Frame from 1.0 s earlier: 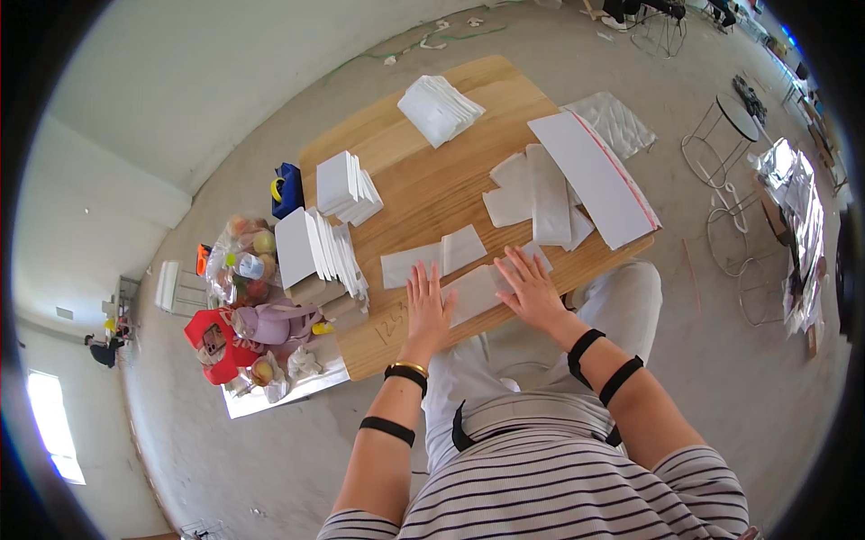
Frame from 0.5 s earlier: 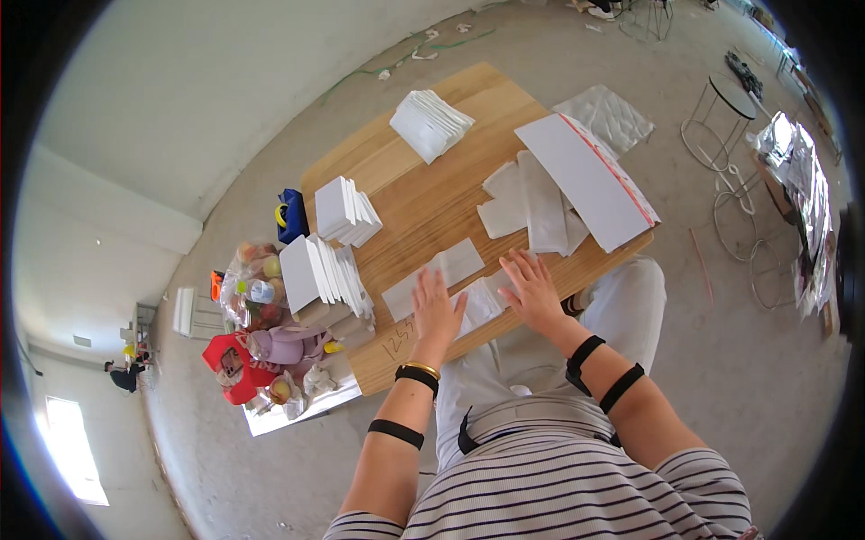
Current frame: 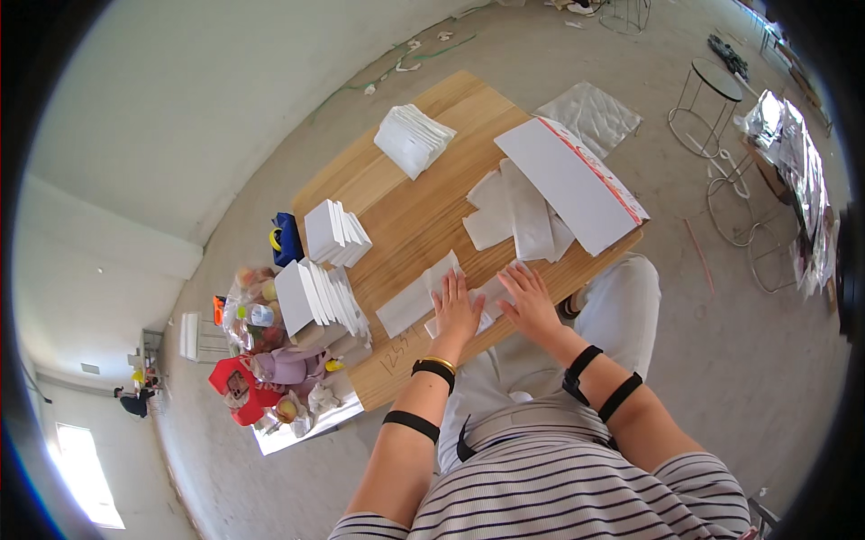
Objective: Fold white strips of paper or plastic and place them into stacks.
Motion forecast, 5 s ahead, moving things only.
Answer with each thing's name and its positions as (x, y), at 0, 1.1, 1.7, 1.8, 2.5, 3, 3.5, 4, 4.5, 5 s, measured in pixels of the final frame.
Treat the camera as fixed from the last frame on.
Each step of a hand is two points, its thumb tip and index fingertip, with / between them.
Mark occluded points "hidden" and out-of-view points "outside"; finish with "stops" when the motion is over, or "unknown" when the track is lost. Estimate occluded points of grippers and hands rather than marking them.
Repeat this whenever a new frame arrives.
creased white strip: (419, 294) (423, 296) (420, 304) (429, 301) (424, 317) (439, 335) stops
long white strip: (489, 298) (489, 298) (489, 298) (489, 298) (489, 298) (489, 298) (502, 289) (503, 291) (504, 288) (448, 324)
left hand: (483, 296)/(460, 273) (432, 289)/(407, 270) (386, 308)/(371, 312) (395, 311)/(380, 319) (387, 341)/(387, 347) (410, 362)/(398, 369) (476, 341)/(451, 311) (501, 324)/(472, 287) (474, 344)/(442, 315) (449, 353)/(409, 330)
right hand: (499, 303)/(501, 273) (451, 301)/(453, 287) (468, 276)/(475, 274) (475, 276)/(482, 274) (474, 297)/(482, 294) (488, 314)/(495, 310) (521, 284)/(530, 274) (531, 277)/(539, 273) (536, 268)/(539, 257) (466, 306)/(461, 292)

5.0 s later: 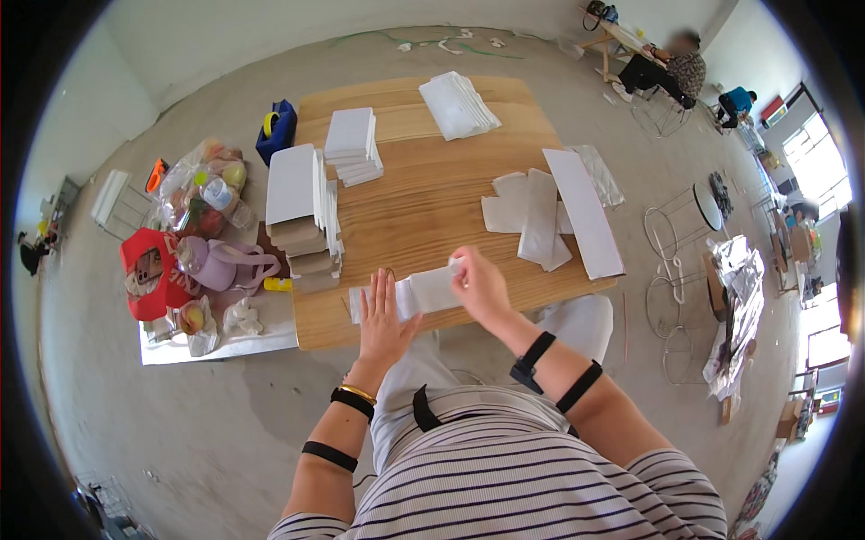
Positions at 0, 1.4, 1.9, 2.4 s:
long white strip: (443, 283) (493, 272) (474, 276) (501, 273)
left hand: (419, 315)/(388, 275) (477, 327)/(485, 290) (481, 315)/(470, 272) (492, 314)/(487, 275)
right hand: (459, 275)/(462, 259) (519, 273)/(527, 276) (506, 264)/(516, 267) (531, 274)/(537, 276)

